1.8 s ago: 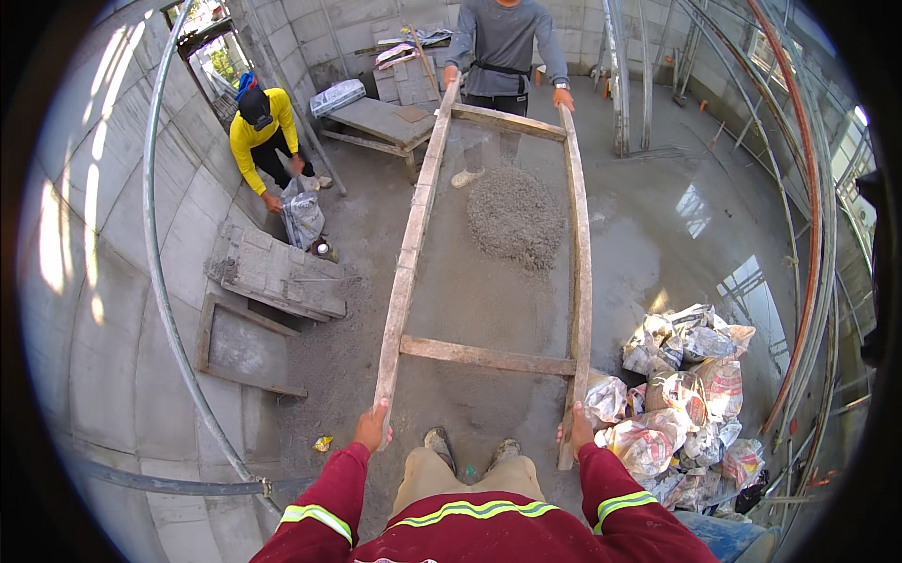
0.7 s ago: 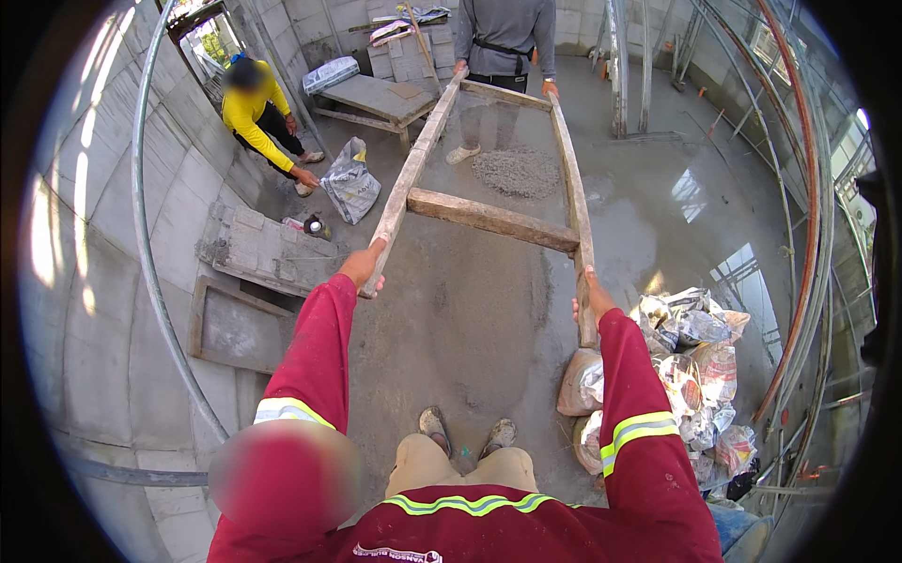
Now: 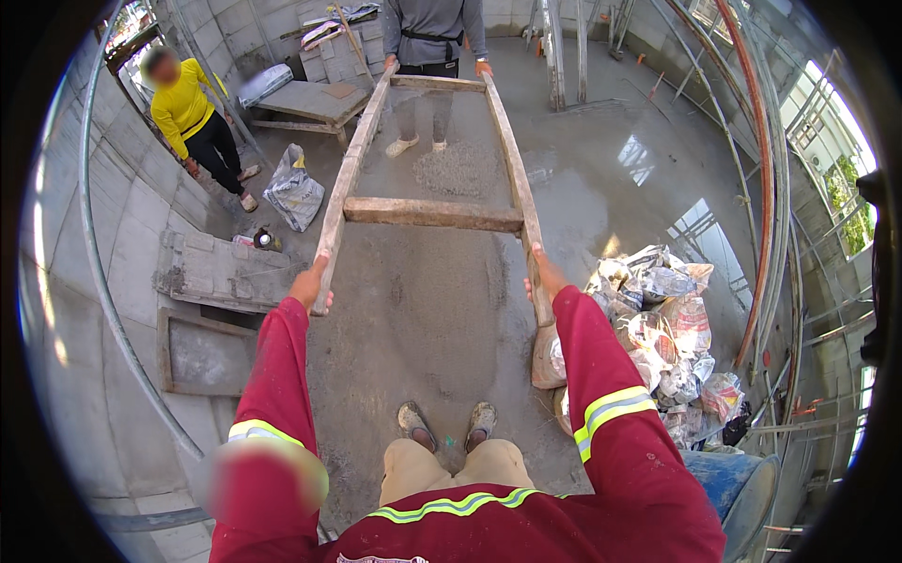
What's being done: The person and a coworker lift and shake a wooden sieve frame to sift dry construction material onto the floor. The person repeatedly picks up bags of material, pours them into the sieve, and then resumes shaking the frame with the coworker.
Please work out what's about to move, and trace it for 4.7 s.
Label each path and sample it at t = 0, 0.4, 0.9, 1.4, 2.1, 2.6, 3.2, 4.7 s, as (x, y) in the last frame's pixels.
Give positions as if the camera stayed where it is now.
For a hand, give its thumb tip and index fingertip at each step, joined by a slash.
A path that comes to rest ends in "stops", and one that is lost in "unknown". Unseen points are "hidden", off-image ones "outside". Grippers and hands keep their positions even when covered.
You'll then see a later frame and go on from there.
wooden sieve frame: (437, 148) (435, 212) (434, 169) (435, 163) (438, 173) (440, 208) (443, 180) (516, 169)
left hand: (325, 254)/(327, 279) (342, 407)/(351, 415) (328, 303)/(334, 326) (333, 292)/(338, 314) (337, 311)/(341, 332) (353, 404)/(364, 413) (344, 333)/(350, 353) (502, 366)/(498, 372)
right hand: (537, 244)/(528, 265) (541, 377)/(529, 387) (535, 288)/(525, 310) (534, 276)/(527, 296) (532, 294)/(524, 313) (546, 369)/(535, 381) (541, 307)/(530, 324) (678, 289)/(675, 309)

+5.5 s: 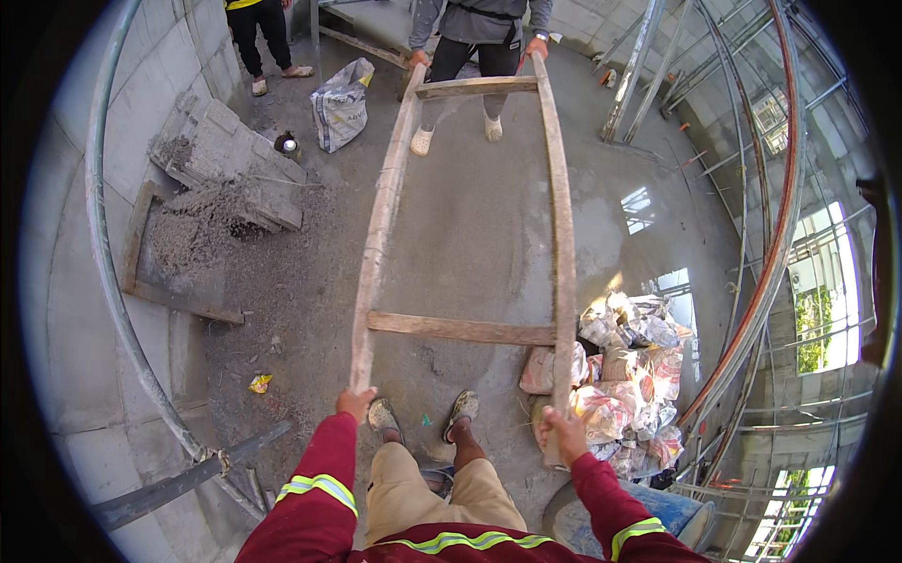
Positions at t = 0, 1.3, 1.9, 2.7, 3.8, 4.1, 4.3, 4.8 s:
wooden sieve frame: (472, 204) (494, 204) (530, 206) (555, 236) (542, 280) (539, 289) (540, 291) (554, 271)
left hand: (372, 388)/(364, 393) (354, 380)/(339, 378) (354, 354)/(336, 344) (368, 369)/(347, 359) (353, 410)/(336, 401) (345, 414)/(331, 407) (341, 411)/(330, 401) (363, 405)/(345, 404)
right hand: (548, 410)/(552, 413) (551, 423)/(552, 423) (547, 423)/(541, 428) (558, 449)/(552, 454) (541, 481)/(535, 487) (534, 484)/(530, 487) (530, 484)/(525, 487) (567, 460)/(558, 466)

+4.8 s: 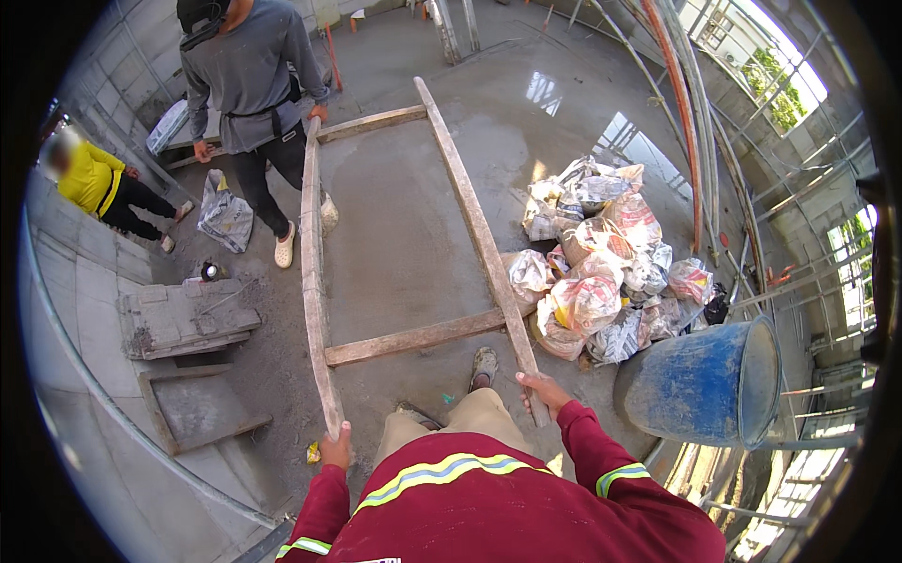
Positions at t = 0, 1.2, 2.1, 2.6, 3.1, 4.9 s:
wooden sieve frame: (395, 228) (400, 225) (374, 235) stops
white and red woven cement sack: (576, 310) (576, 310) (576, 310) (583, 300) (582, 296) (401, 263)
left hand: (344, 426)/(339, 432) (367, 364)/(357, 375) (395, 366)/(385, 375) (416, 470)/(420, 479) (417, 429)/(412, 442) (397, 292)/(401, 299)
right hand: (520, 375)/(523, 382) (496, 323)/(500, 329) (591, 321)/(600, 327) (588, 319)/(589, 317) (608, 291)/(600, 293) (406, 210)/(407, 223)

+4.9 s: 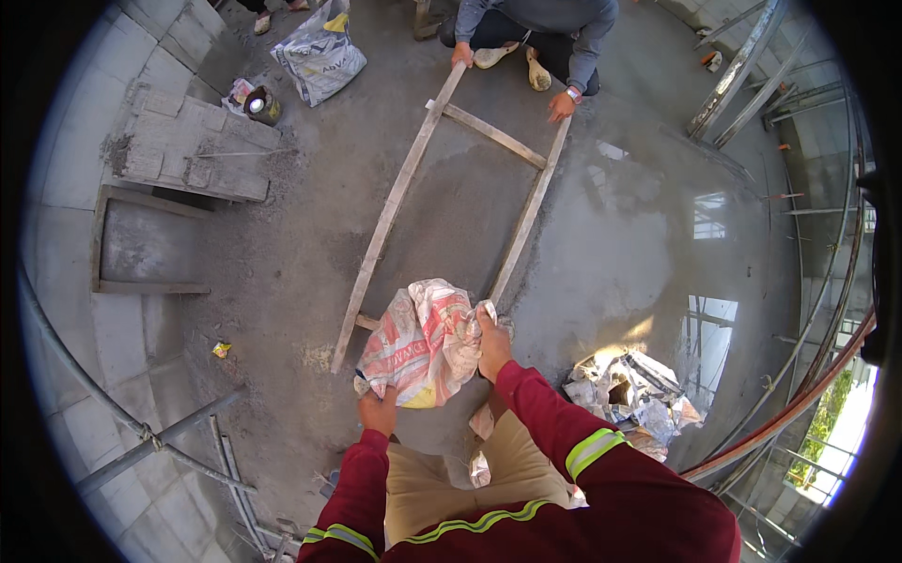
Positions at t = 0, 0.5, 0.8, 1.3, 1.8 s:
white and red woven cement sack: (423, 342) (448, 295) (441, 306) (447, 306) (452, 308)
left hand: (386, 382)/(385, 384) (433, 340)/(433, 345) (439, 344)/(439, 350) (450, 335)/(452, 336) (470, 335)/(467, 339)
right hand: (486, 307)/(473, 316) (513, 265)/(497, 270) (469, 306)/(460, 308) (489, 278)/(462, 280) (482, 286)/(468, 288)

